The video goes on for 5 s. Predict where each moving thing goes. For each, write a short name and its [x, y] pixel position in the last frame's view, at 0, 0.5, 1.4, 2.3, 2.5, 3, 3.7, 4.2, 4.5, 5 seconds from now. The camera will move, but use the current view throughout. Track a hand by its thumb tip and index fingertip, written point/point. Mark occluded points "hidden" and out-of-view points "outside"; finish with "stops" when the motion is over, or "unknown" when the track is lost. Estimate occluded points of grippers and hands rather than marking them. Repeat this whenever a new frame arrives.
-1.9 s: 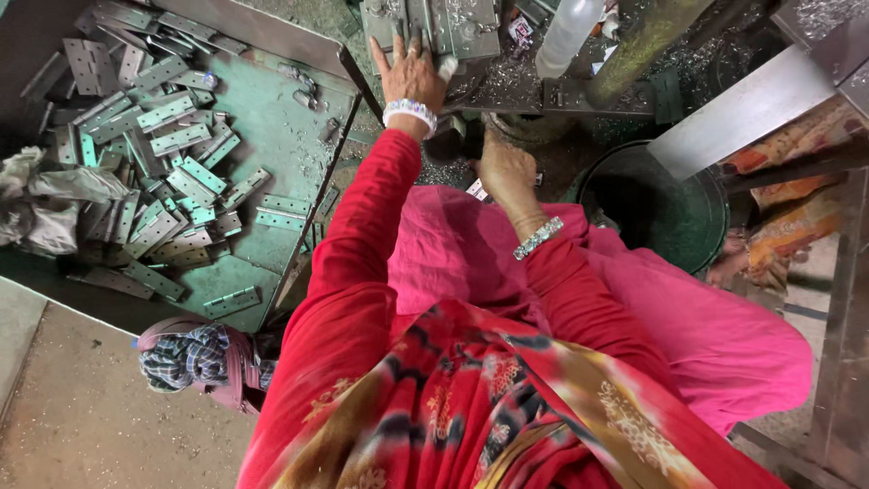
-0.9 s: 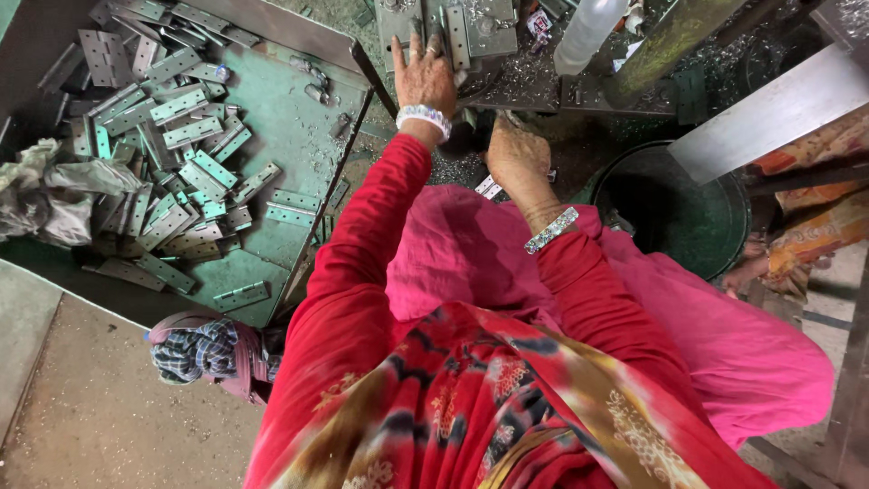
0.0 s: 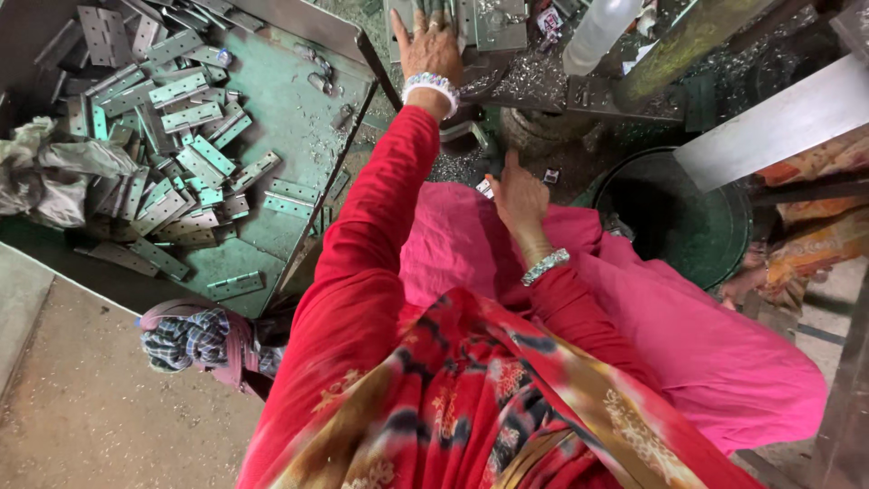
metal crank lever with cloth-wrapped grip: [489, 151] [485, 154] [485, 160] [491, 169] [473, 158] [490, 163] stops
left hand: [447, 43]/[450, 16] [445, 49]/[447, 28] [444, 64]/[435, 37] [439, 37]/[433, 17] [435, 54]/[426, 30] [279, 226]/[267, 200] [304, 219]/[301, 186] [324, 216]/[313, 184] [326, 216]/[311, 188] [288, 242]/[267, 212]
right hand: [486, 179]/[514, 153] [484, 179]/[513, 140] [479, 186]/[507, 158] [485, 196]/[510, 168] [485, 195]/[506, 166] [523, 170]/[536, 127] [581, 201]/[609, 171] [548, 183]/[573, 152] [563, 181]/[589, 151] [645, 175]/[683, 149]

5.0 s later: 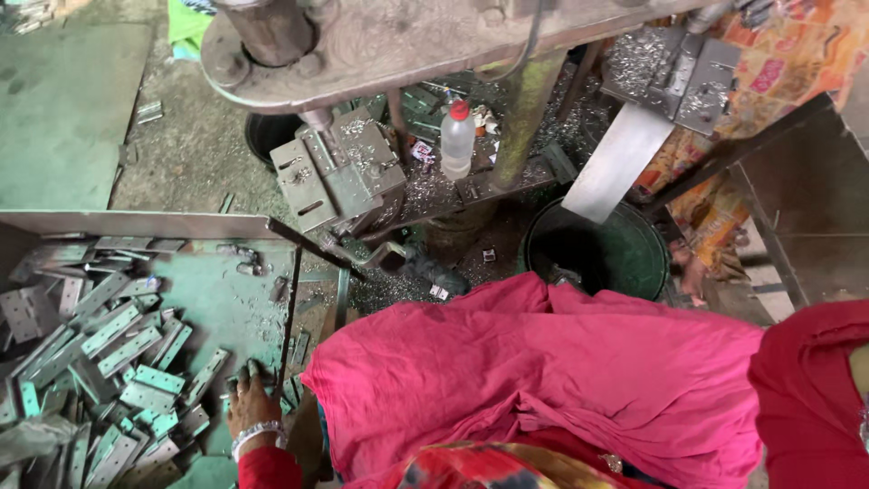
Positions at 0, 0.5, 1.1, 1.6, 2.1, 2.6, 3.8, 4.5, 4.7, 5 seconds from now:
metal crank lever with cloth-wrapped grip: [414, 261] [414, 261] [414, 261] [415, 238] [417, 239] [427, 245] [422, 250] [400, 224] stops
steel butt hinge: [263, 384] [263, 384] [270, 349] [344, 236] [364, 176] [353, 151] [345, 144] [350, 139] [349, 133] [363, 172]
left hand: [275, 378]/[249, 356] [276, 375]/[266, 339] [290, 359]/[253, 346] [339, 222]/[320, 198] [388, 199]/[372, 192] [377, 183]/[366, 171] [361, 162]/[350, 145] [360, 184]/[352, 164] [370, 159]/[360, 144] [372, 200]/[361, 185]
right hand: [557, 218]/[577, 189] [594, 242]/[621, 211] [609, 236]/[647, 188] [447, 263]/[431, 226] [445, 249]/[431, 220] [447, 281]/[454, 244] [443, 277]/[447, 242] [426, 227]/[422, 223] stops

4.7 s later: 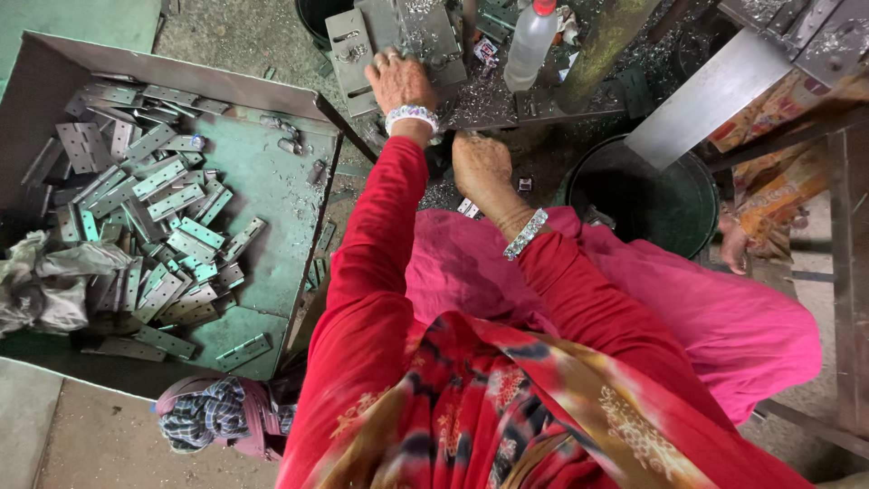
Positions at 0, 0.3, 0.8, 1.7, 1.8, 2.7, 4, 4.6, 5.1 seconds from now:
metal crank lever with cloth-wrapped grip: [441, 149] [443, 152] [448, 148] [448, 155] [450, 165] [445, 181] [435, 165] [459, 197] [460, 206]
steel butt hinge: [391, 38] [403, 87] [397, 57] [395, 51] [396, 48] hidden hidden hidden hidden
steel butt hinge: [243, 239] [243, 239] [243, 239] [243, 239] [243, 239] [243, 239] [399, 85] [393, 78] [399, 90]
left hand: [412, 73]/[401, 53] [409, 121]/[398, 102] [407, 78]/[391, 60] [395, 76]/[386, 56] [391, 68]/[382, 43] [382, 130]/[367, 105] [423, 119]/[412, 99] [412, 99]/[395, 86] [429, 107]/[399, 85]
right hand: [465, 156]/[463, 152] [463, 159]/[463, 151] [478, 175]/[477, 149] [466, 188]/[479, 157] [461, 191]/[476, 157] [462, 195]/[468, 158] [446, 173]/[447, 150] [469, 220]/[485, 177] [473, 226]/[484, 184]

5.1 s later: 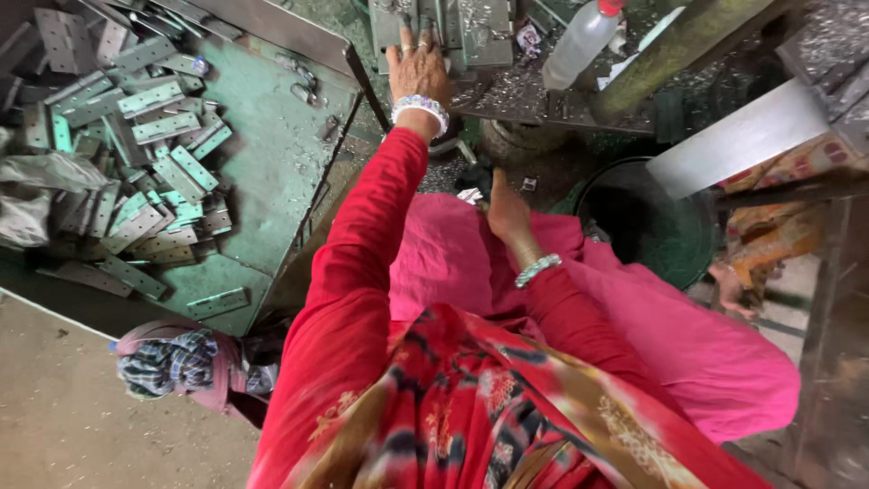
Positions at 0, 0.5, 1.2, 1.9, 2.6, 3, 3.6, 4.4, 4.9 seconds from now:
metal crank lever with cloth-wrapped grip: [474, 168] [474, 140] [477, 150] [473, 131] [474, 108] [470, 118] [476, 127] [481, 126] [477, 144]
steel butt hinge: [437, 26] [437, 11] outside outside outside [437, 17] [439, 1] hidden hidden
left hand: [466, 53]/[438, 21] [456, 35]/[439, 14] [441, 5]/outside [446, 11]/outside [455, 13]/outside [459, 35]/[435, 11] [434, 35]/[430, 15] [445, 23]/[438, 5] [413, 63]/[403, 30]
right hand: [478, 192]/[500, 152] [484, 181]/[504, 144] [480, 181]/[503, 142] [480, 168]/[501, 132] [477, 128]/[494, 120] [475, 148]/[498, 119] [478, 169]/[504, 139] stops

